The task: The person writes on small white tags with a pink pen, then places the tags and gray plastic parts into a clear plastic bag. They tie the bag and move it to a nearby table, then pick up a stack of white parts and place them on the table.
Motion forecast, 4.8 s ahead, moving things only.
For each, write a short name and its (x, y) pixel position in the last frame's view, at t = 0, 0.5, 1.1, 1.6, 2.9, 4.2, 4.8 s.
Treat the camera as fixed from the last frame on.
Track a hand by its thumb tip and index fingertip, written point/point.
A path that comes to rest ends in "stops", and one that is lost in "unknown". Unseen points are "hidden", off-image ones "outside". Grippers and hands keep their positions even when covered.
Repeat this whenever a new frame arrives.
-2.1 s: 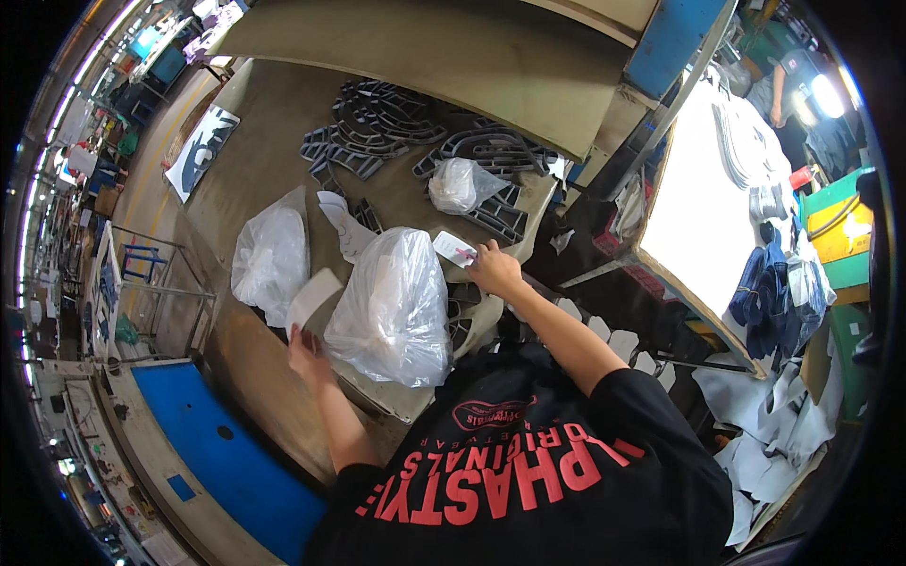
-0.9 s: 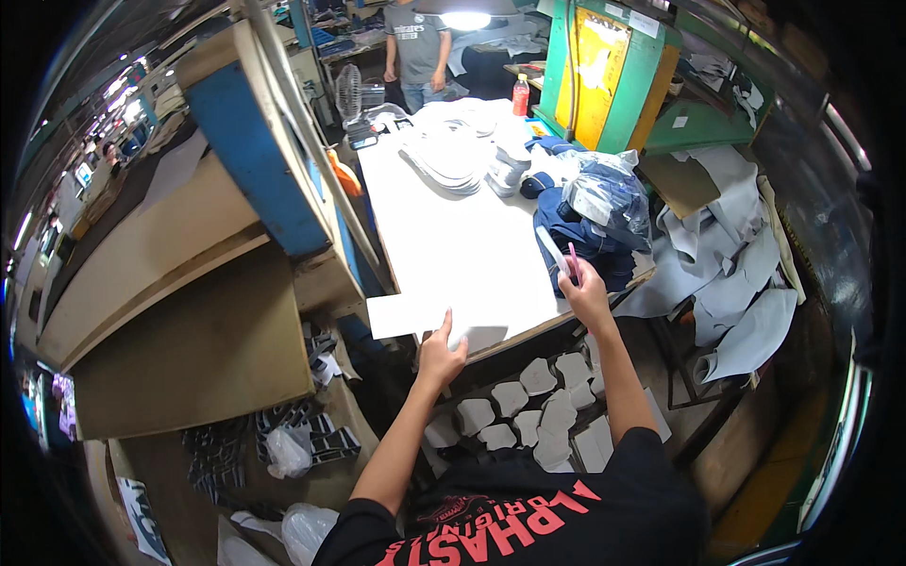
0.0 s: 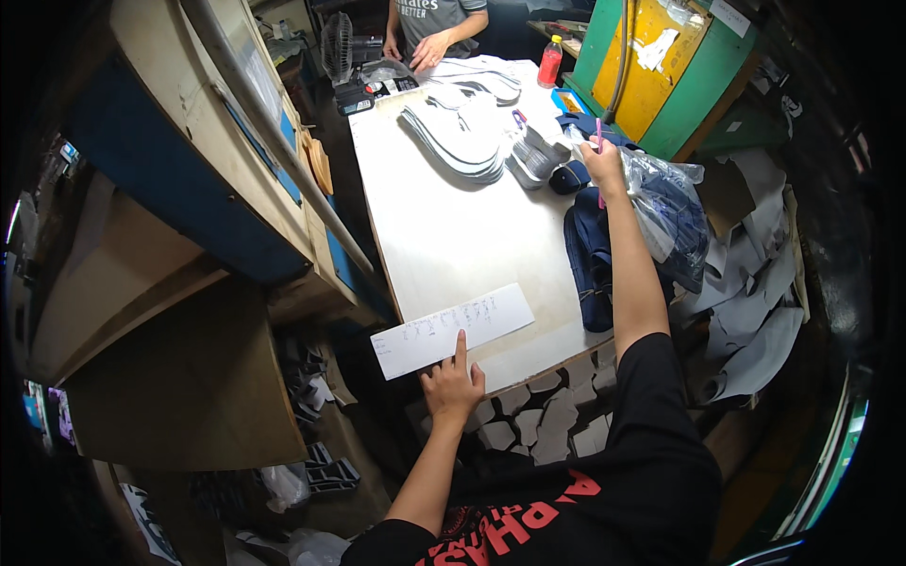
white paper strip with handwriting: (453, 330) (452, 331) (443, 338) (465, 239) (464, 107) hidden hidden
pink pen: (600, 144) (581, 148) (465, 299) (495, 215) (531, 219) (532, 389) (559, 329)
stack of gray-white cut pieces: (537, 156) (537, 156) (537, 156) (537, 156) (535, 158) (506, 338) (504, 331)
left hand: (473, 368)/(459, 333) (473, 369)/(459, 333) (472, 369)/(455, 333) (471, 367)/(452, 332) (472, 370)/(455, 338) (500, 325)/(498, 310) (503, 314)/(494, 309)
right hand: (582, 143)/(592, 139) (577, 157)/(585, 140) (471, 322)/(472, 301) (479, 219)/(483, 220) (521, 174)/(540, 170) (498, 354)/(506, 330) (536, 351)/(557, 316)

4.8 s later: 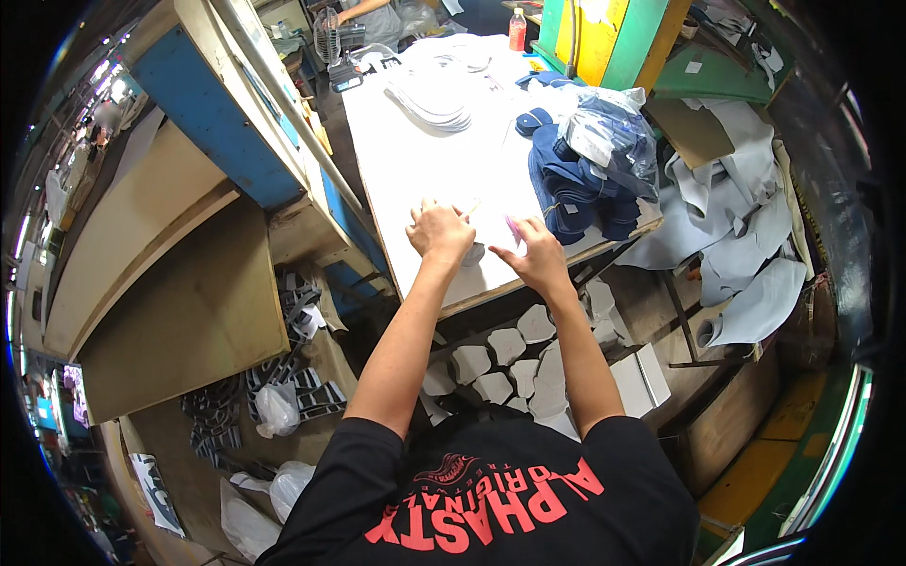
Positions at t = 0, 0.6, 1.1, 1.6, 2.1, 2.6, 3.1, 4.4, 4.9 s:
pink pen: (514, 229) (526, 234) (500, 219) (508, 265) (493, 301) (506, 200) hidden outside outside
left hand: (463, 221)/(456, 219) (460, 221)/(451, 219) (454, 225)/(451, 225) (409, 216)/(414, 214) (420, 242)/(425, 243) (467, 298)/(428, 263) (468, 293)/(433, 251) outside outside
right hand: (493, 248)/(512, 219) (500, 251)/(519, 223) (470, 229)/(499, 206) (514, 223)/(495, 228) (495, 231)/(478, 252) (499, 206)/(504, 217) (508, 212)/(508, 195) outside outside

